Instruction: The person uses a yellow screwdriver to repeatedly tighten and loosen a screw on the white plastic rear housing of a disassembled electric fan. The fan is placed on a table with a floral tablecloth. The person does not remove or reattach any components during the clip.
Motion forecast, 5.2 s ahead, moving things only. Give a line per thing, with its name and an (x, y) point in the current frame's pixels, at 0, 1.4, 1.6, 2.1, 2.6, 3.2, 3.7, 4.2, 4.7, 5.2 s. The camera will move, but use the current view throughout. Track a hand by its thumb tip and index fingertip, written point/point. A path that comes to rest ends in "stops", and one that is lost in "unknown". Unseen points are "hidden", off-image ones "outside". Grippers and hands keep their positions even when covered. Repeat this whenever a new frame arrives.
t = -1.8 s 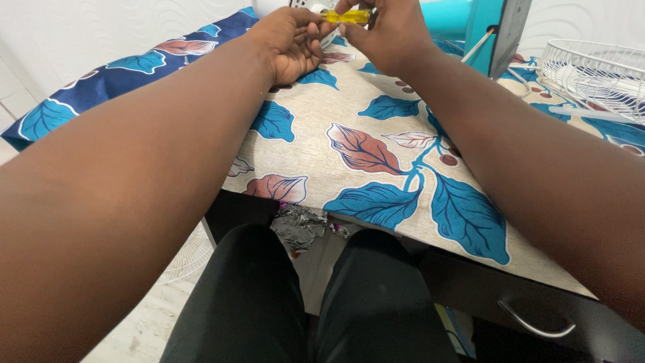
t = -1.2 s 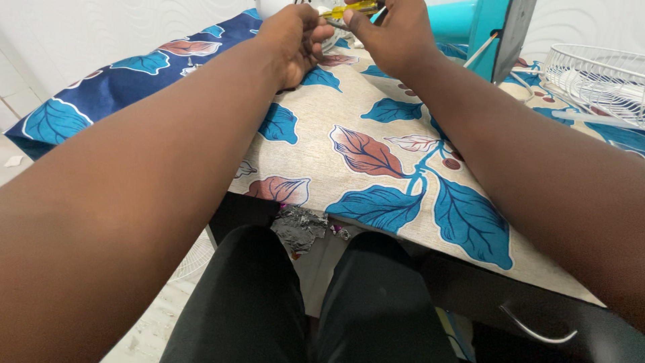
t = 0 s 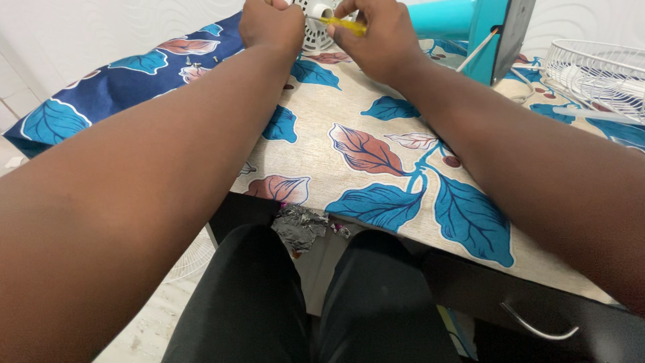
yellow screwdriver: (341, 23) (337, 15) (340, 17) (340, 17) (343, 20) (365, 5) (347, 1) (356, 6) (347, 2) (350, 6)
left hand: (290, 12)/(280, 9) (297, 21)/(279, 6) stops
right hand: (334, 31)/(342, 15) (328, 18)/(334, 9) (330, 15)/(340, 12) (333, 21)/(338, 8) (337, 23)/(342, 11) (350, 2)/outside outside (345, 4)/outside outside (345, 12)/(360, 2)

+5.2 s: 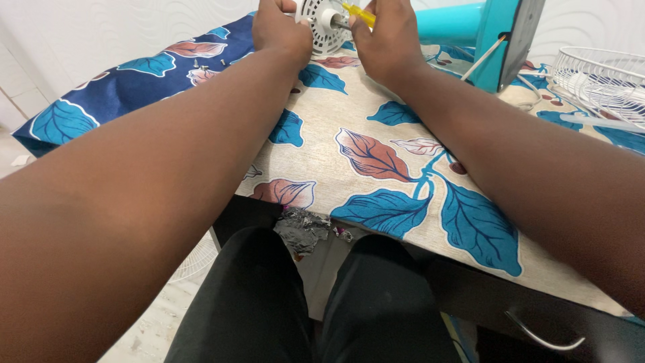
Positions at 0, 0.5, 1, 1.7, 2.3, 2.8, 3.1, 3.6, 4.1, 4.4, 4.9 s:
yellow screwdriver: (358, 12) (360, 11) (361, 15) (361, 16) (345, 25) (342, 24) (339, 26) (312, 32) (316, 17) (325, 7) (309, 15)
right hand: (353, 18)/(368, 8) (357, 20)/(370, 5) (352, 15)/(371, 15) (354, 18)/(363, 9) (345, 23)/(347, 18) (339, 22)/(345, 17) (330, 30)/(336, 18) (306, 47)/(309, 21) (308, 28)/(311, 14) (323, 10)/(317, 7) (302, 28)/(305, 7)

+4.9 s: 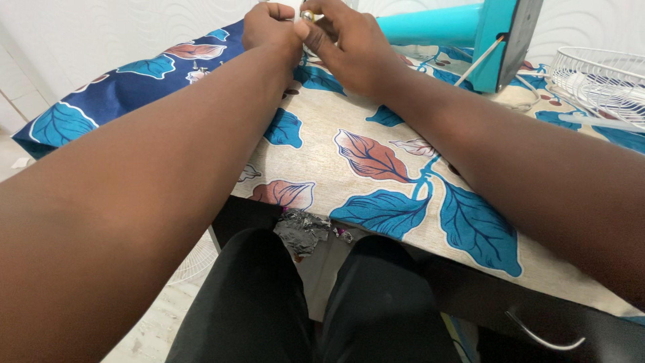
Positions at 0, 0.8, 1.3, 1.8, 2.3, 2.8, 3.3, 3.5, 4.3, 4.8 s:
yellow screwdriver: (307, 17) (309, 20) (300, 13) (301, 14) (295, 6) (279, 6) (281, 7) (283, 8) (281, 7) (289, 7)
white fan motor housing: (303, 17) (303, 19) (306, 21) (310, 23) (314, 25) (315, 25) (311, 23) (313, 24) (311, 22) (316, 24)
left hand: (298, 24)/(288, 15) (302, 30)/(292, 18) (300, 26)/(293, 19) (293, 18)/(290, 13) (315, 2)/(295, 2) outside/(287, 5) outside/(294, 11) outside/(294, 11) outside/(291, 6) outside/(292, 1)
right hand: (300, 30)/(303, 9) (308, 30)/(308, 17) (299, 26)/(299, 9) (305, 26)/(297, 1) (326, 17)/(306, 5) (344, 33)/(353, 12) (341, 39)/(350, 22) (340, 39)/(349, 22) (341, 42)/(347, 21) (328, 58)/(331, 33)

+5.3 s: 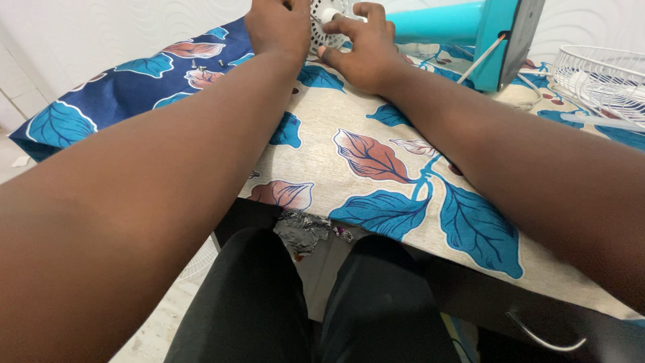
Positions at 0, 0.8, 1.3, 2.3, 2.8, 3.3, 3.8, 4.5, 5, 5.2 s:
yellow screwdriver: (288, 4) (281, 5) (315, 6) (352, 15) stops
white fan motor housing: (314, 19) (312, 18) (310, 18) (307, 19) (306, 16) (303, 11) stops
left hand: outside/(292, 1) outside outside/(326, 13) (303, 39)/(279, 34) (316, 52)/(289, 46) (254, 18)/(256, 13) (196, 44)/(196, 40) (218, 54)/(199, 37) (221, 65)/(208, 48) (206, 57)/(199, 45)
right hand: (325, 57)/(328, 29) (323, 61)/(325, 38) (329, 29)/(341, 17) (339, 39)/(342, 15) (333, 38)/(340, 26) stops

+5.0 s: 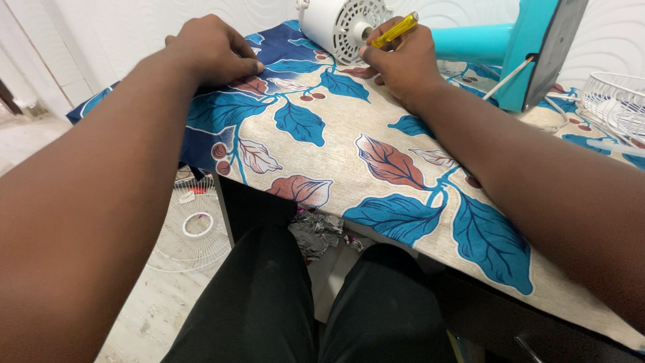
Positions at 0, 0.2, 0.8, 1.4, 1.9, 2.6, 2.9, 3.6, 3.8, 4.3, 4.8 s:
yellow screwdriver: (390, 34) (390, 34) (390, 31) (393, 34) (401, 24) (395, 28) (395, 24) (389, 29) (389, 29) (397, 31) (387, 34)
white fan motor housing: (341, 24) (340, 25) (339, 26) (344, 37) (341, 36) (343, 34) stops
left hand: (257, 72)/(246, 55) (244, 63)/(238, 52) (260, 57)/(246, 35) (353, 31)/(328, 25) (343, 35)/(324, 23) (342, 32)/(325, 21) (344, 29)/(330, 14) (345, 34)/(348, 17) stops
right hand: (363, 52)/(370, 42) (363, 51)/(370, 42) (363, 49)/(370, 41) (389, 23)/(381, 30) (394, 25)/(394, 23) (393, 28)/(395, 26) (390, 28)/(392, 25) (393, 25)/(391, 36) (393, 27)/(392, 35) (393, 37)/(394, 23) (393, 36)/(387, 33)

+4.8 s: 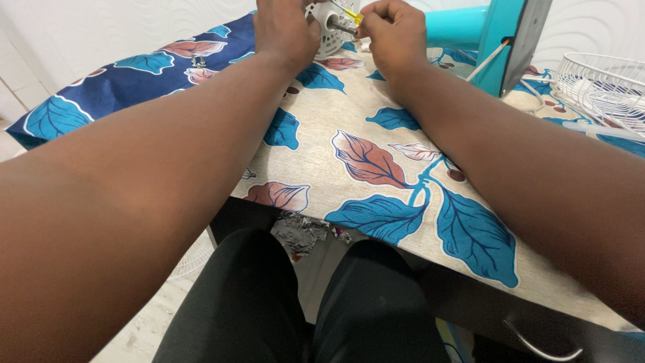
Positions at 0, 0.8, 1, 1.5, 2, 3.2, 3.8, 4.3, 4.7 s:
yellow screwdriver: (360, 19) (360, 29) (378, 22) (389, 46) hidden (369, 67) (352, 66) (334, 68) (335, 67)
left hand: (315, 24)/(316, 1) (312, 25)/(316, 9) (311, 25)/(313, 9) (340, 39)/(337, 30) (340, 52)/(334, 43) (339, 70)/(330, 63) (270, 48)/(269, 44) (188, 38)/(189, 33) (162, 36)/(169, 31)
right hand: (365, 21)/(359, 18) (365, 31)/(360, 24) (381, 27)/(376, 18) (404, 45)/(409, 42) (397, 45)/(398, 48) (372, 53)/(372, 58) (356, 54)/(353, 58) (345, 71)/(336, 65) (343, 72)/(335, 65)

